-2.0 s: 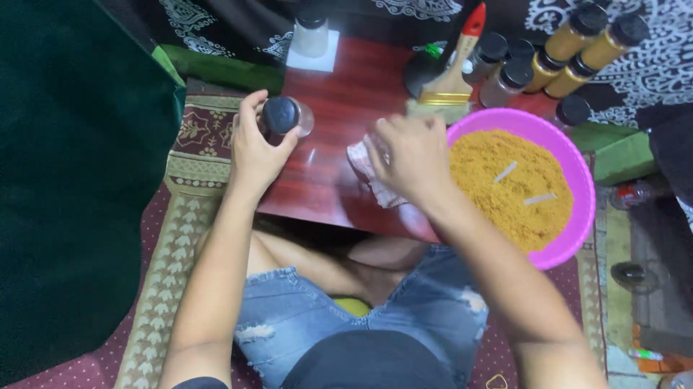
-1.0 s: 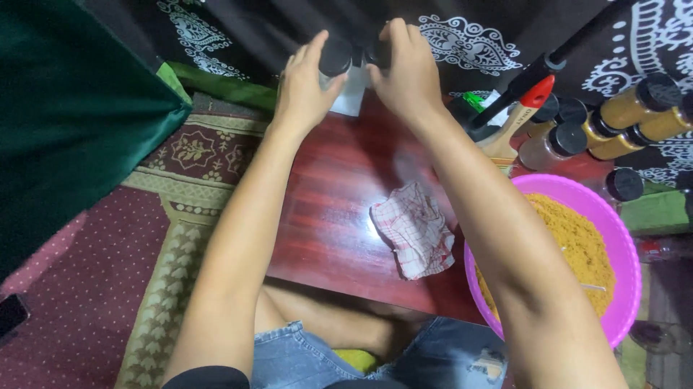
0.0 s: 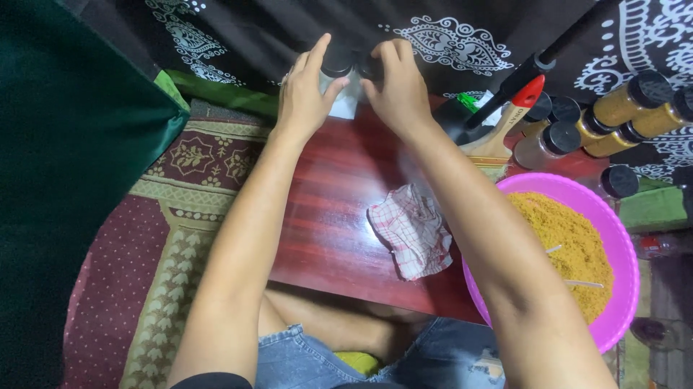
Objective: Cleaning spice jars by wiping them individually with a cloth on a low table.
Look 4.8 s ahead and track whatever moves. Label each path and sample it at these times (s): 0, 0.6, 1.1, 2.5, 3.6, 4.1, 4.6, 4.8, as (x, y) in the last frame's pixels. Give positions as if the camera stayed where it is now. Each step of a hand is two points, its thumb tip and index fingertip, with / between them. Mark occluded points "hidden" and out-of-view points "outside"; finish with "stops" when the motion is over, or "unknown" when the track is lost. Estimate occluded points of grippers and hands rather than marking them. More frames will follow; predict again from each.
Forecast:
clear jar with black lid: (337, 68) (353, 79) stops
clear jar with black lid: (370, 73) (387, 81) stops
clear jar with black lid: (547, 145) (547, 145) (547, 145) (547, 145) (414, 260) (356, 267) (380, 311) (407, 334)
clear jar with black lid: (614, 183) (614, 183) (614, 183) (463, 187) (487, 212) stops
red and white checked cloth: (409, 230) (409, 230) (409, 230) (409, 230) (409, 230) (405, 237) (421, 318) (420, 294)
left hand: (343, 83)/(326, 36) (344, 106)/(340, 84) (388, 242)/(391, 211) (378, 236)/(376, 239) (442, 321)/(418, 223) (381, 295)/(357, 242) (418, 360)/(392, 280) (427, 383)/(411, 313)
right hand: (368, 84)/(377, 54) (396, 181)/(401, 157) (556, 193)/(566, 174) (461, 202)/(474, 175) (428, 282)/(447, 249) (409, 258)/(407, 236) (437, 350)/(409, 294) (443, 285)/(410, 273)

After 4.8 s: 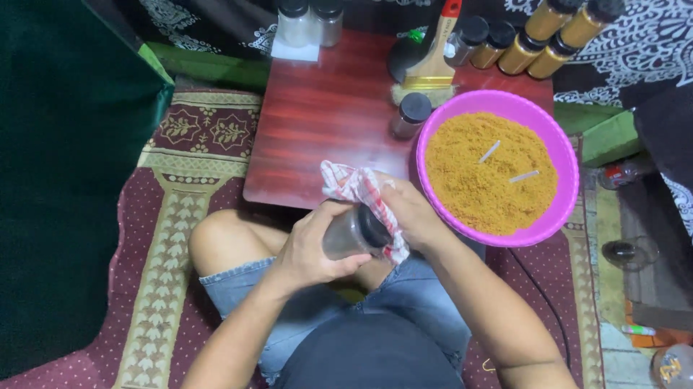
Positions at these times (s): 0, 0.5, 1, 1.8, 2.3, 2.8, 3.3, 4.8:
clear jar with black lid: (355, 232) (358, 237) (350, 226) (358, 208) (352, 219) (358, 195) (346, 194) (350, 207)
red and white checked cloth: (366, 200) (367, 206) (363, 202) (374, 194) (372, 198) (378, 184) (371, 202) (376, 209)
left hand: (371, 265)/(353, 210) (382, 261)/(358, 210) (375, 242)/(350, 203) (352, 209)/(365, 185) (370, 246)/(352, 197) (345, 202)/(351, 169) (356, 201)/(338, 159) (360, 201)/(350, 176)
right hand: (382, 184)/(355, 182) (377, 189)/(356, 183) (364, 209)/(352, 186) (375, 181)/(367, 166) (374, 215)/(361, 186) (387, 171)/(377, 155) (350, 233)/(375, 173) (374, 220)/(365, 184)

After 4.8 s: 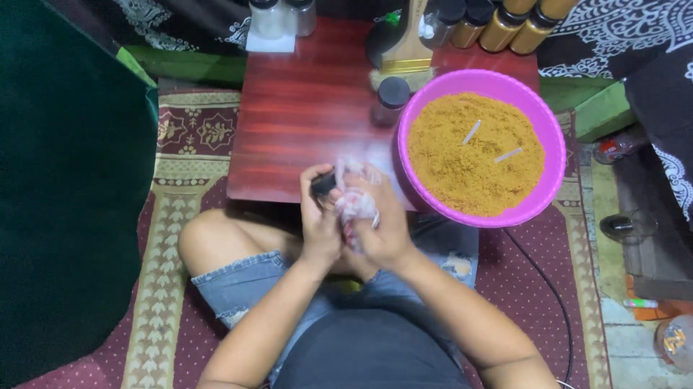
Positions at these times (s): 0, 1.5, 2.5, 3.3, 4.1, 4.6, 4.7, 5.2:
clear jar with black lid: (330, 200) (352, 201) (352, 218) (348, 224) (340, 205) (339, 205) (338, 201) (346, 215)
red and white checked cloth: (356, 200) (374, 192) (397, 229) (368, 212) (374, 226) (373, 218) (376, 221) (387, 224)
left hand: (339, 193)/(331, 169) (329, 204)/(345, 173) (335, 212)/(340, 195) (327, 203)/(343, 206) (303, 198)/(323, 181) (302, 199)/(333, 188) (301, 202)/(321, 180) (323, 226)/(328, 195)
right hand: (356, 211)/(344, 176) (367, 217)/(366, 178) (379, 234)/(386, 209) (360, 218)/(351, 192) (358, 242)/(375, 196) (368, 233)/(367, 194) (370, 235)/(369, 198) (382, 233)/(379, 196)

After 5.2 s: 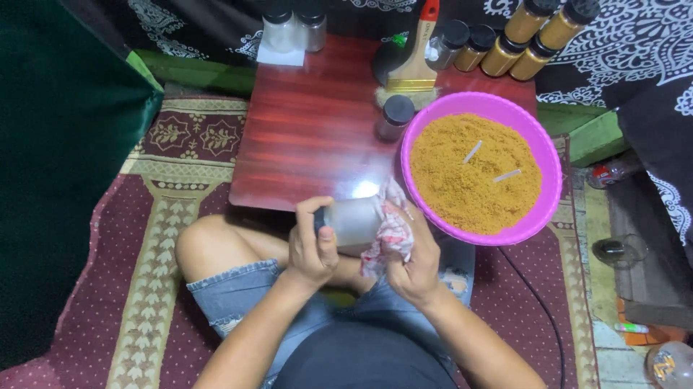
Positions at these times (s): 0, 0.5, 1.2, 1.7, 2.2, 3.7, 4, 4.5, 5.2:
clear jar with black lid: (349, 221) (353, 228) (353, 210) (352, 222) (365, 228) (338, 207) (359, 208) (340, 184) (342, 37)
red and white checked cloth: (391, 231) (370, 218) (382, 225) (379, 231) (386, 239) (366, 213) (389, 216) (370, 236) (351, 170)
left hand: (326, 231)/(332, 201) (353, 236)/(350, 204) (370, 225)/(339, 172) (351, 232)/(347, 181) (338, 207)/(364, 200) (317, 198)/(321, 190) (380, 232)/(349, 184) (358, 202)/(328, 155) (348, 56)/(341, 2)
right hand: (386, 241)/(384, 204) (372, 234)/(362, 203) (369, 256)/(372, 207) (371, 248)/(361, 221) (398, 201)/(380, 199) (359, 237)/(351, 205) (396, 210)/(378, 163) (371, 198)/(359, 211) (349, 191)/(351, 153)

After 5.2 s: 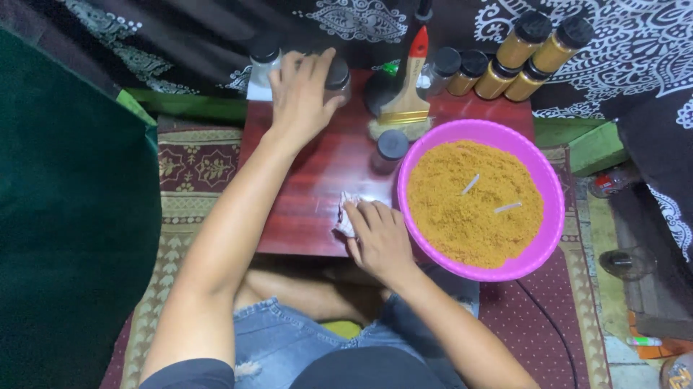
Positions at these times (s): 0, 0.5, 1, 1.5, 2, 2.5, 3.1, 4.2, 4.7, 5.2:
clear jar with black lid: (334, 82) (332, 60) (334, 69) stops
clear jar with black lid: (389, 151) (389, 151) (389, 151) (353, 148) (323, 227) (351, 251) (351, 240) (346, 304) (354, 290) (351, 271)
red and white checked cloth: (349, 216) (348, 214) (349, 214) (349, 218) (352, 249) (381, 274) (371, 285) (351, 320) (366, 295) (375, 281)
left hand: (340, 98)/(330, 49) (333, 75)/(334, 25) (378, 114)/(379, 106) (359, 161)/(352, 119) (322, 235)/(318, 211) (357, 269)/(337, 236) (352, 267)/(337, 222) (362, 333)/(341, 304) (369, 323)/(349, 279) (355, 309)/(350, 250)
right hand: (348, 237)/(348, 200) (349, 237)/(348, 202) (349, 233)/(345, 204) (354, 234)/(349, 209) (351, 250)/(353, 210) (377, 269)/(382, 240) (365, 276)/(377, 242) (358, 323)/(332, 285) (369, 271)/(342, 256) (387, 249)/(363, 222)

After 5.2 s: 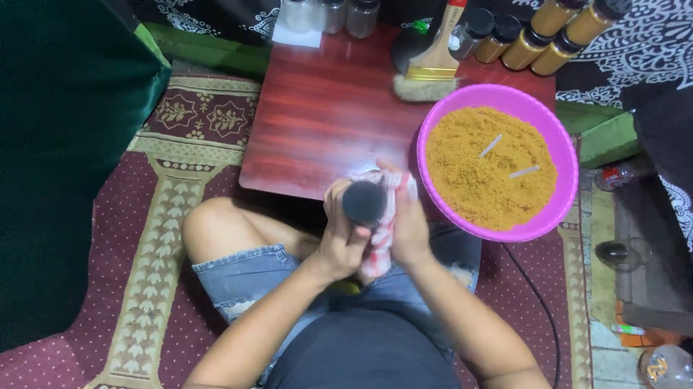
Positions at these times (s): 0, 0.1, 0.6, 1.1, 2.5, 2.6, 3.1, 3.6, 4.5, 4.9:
clear jar with black lid: (363, 207) (369, 208) (369, 220) (366, 213) (360, 208) (366, 212) (340, 222) (347, 215) (378, 216) (301, 109)
red and white checked cloth: (386, 219) (388, 231) (382, 236) (395, 217) (383, 218) (399, 207) (364, 226) (370, 215) (397, 223) (372, 210)
left hand: (368, 233)/(365, 185) (377, 234)/(372, 176) (369, 221)/(368, 194) (382, 240)/(366, 190) (370, 222)/(361, 183) (378, 233)/(363, 188) (352, 244)/(341, 208) (360, 237)/(348, 204) (384, 235)/(379, 186) (319, 119)/(291, 87)
right hand: (401, 187)/(378, 165) (394, 180)/(383, 182) (386, 185)/(375, 192) (387, 204)/(381, 186) (370, 225)/(385, 172) (411, 197)/(412, 147) (358, 204)/(333, 164) (366, 182)/(344, 163) (396, 168)/(381, 177) (360, 190)/(363, 182)

